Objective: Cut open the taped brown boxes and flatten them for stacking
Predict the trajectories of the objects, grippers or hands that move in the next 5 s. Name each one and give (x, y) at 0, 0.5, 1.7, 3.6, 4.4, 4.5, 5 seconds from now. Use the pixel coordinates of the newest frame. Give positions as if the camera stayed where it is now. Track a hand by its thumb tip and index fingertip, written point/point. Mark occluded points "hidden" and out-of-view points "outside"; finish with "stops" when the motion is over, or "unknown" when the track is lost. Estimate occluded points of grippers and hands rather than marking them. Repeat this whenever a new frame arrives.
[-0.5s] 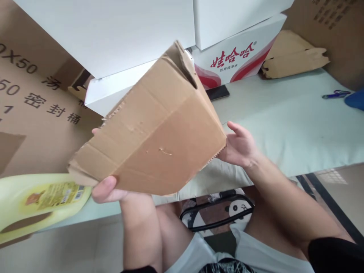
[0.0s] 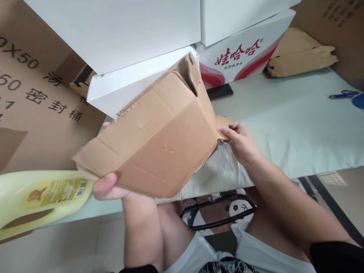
brown cardboard box: (156, 136) (185, 135) (360, 5) hidden (299, 53) stops
brown cardboard box: (81, 83) (81, 83) (81, 83) hidden (132, 158) (156, 161) (169, 181)
right hand: (220, 128)/(228, 126) (228, 133)/(232, 129) (315, 51)/(294, 69) unknown

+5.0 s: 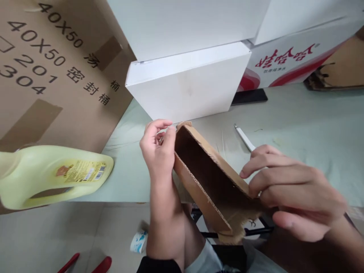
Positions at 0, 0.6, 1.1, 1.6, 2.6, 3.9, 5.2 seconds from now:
brown cardboard box: (212, 182) (236, 184) (231, 172) (231, 173) (229, 172) (227, 178) (229, 170)
left hand: (171, 128)/(172, 127) (185, 135)/(181, 134) (178, 144)/(177, 133) (177, 145)/(177, 136) (180, 135)/(175, 122) (188, 138)/(171, 122) (189, 135)/(187, 135)
right hand: (271, 222)/(267, 216) (270, 189)/(242, 189) (260, 167)/(247, 173) (262, 163)/(249, 168) (260, 173)/(244, 165) (256, 214)/(237, 181) (247, 164)/(259, 175)

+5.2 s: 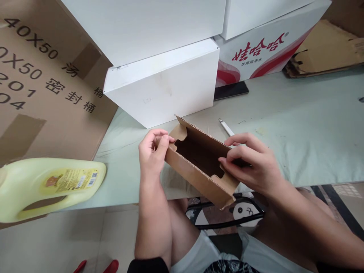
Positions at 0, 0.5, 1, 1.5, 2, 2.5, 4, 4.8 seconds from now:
brown cardboard box: (200, 163) (197, 165) (198, 165) (195, 164) (199, 165) (191, 152) (204, 135) (206, 135)
left hand: (168, 134)/(167, 135) (168, 138)/(168, 136) (169, 139)/(169, 134) (149, 142)/(150, 139) (179, 140)/(180, 132) (159, 132)/(160, 127) (165, 135)/(172, 137) (165, 134)/(173, 137)
right hand: (222, 156)/(231, 165) (219, 186)/(209, 182) (213, 182)/(206, 175) (214, 182)/(208, 176) (215, 188)/(209, 174) (219, 172)/(217, 138) (218, 167)/(220, 135) (218, 167)/(221, 134)

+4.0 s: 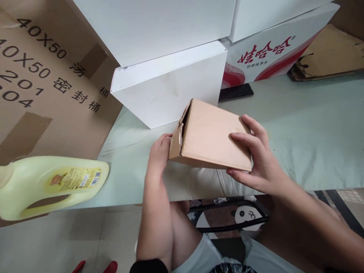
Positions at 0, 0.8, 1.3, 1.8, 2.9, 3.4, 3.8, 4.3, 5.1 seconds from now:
brown cardboard box: (210, 136) (212, 136) (212, 136) (212, 135) (218, 136) (220, 132) (215, 132) (206, 148) (211, 152)
left hand: (170, 135)/(177, 137) (170, 135)/(177, 138) (169, 135)/(177, 138) (171, 135)/(177, 138) (174, 134)/(176, 139) (192, 164)/(171, 114) (202, 155)/(186, 116) (169, 126)/(184, 127) (184, 134)/(180, 122)
right hand: (225, 169)/(228, 136) (225, 169)/(230, 136) (224, 169)/(230, 136) (225, 168)/(231, 134) (229, 163)/(244, 128) (230, 157)/(250, 119) (232, 161)/(257, 116) (233, 172)/(221, 150) (225, 172)/(210, 152)

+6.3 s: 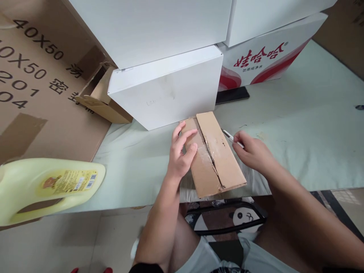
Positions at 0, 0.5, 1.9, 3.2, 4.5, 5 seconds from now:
white utility knife: (233, 139) (240, 133) (245, 149) (244, 156) stops
right hand: (234, 145)/(233, 145) (233, 144)/(238, 138) (240, 148)/(237, 147) (237, 156)/(235, 156) (234, 157)/(233, 157) (234, 157)/(233, 157)

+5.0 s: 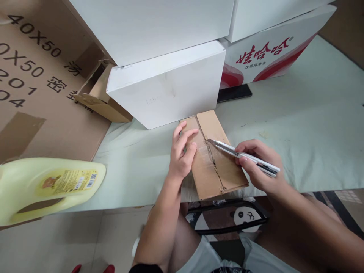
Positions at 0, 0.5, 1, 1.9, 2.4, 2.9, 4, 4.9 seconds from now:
brown cardboard box: (213, 155) (213, 155) (213, 155) (220, 156) (221, 157) (226, 157) (200, 130) (214, 144)
white utility knife: (245, 157) (244, 157) (245, 158) (254, 179) (265, 198) (282, 124) hidden hidden
left hand: (194, 142)/(198, 133) (194, 142)/(198, 133) (194, 142)/(198, 133) (200, 146)/(210, 136) (200, 148)/(210, 138) (200, 146)/(214, 142) (162, 141)/(154, 138) (176, 142)/(171, 134)
right hand: (236, 157)/(236, 157) (236, 157)/(236, 157) (237, 158)/(235, 157) (243, 167)/(238, 171) (244, 182)/(242, 191) (277, 129)/(274, 122) (253, 136)/(233, 128) (257, 155)/(238, 132)

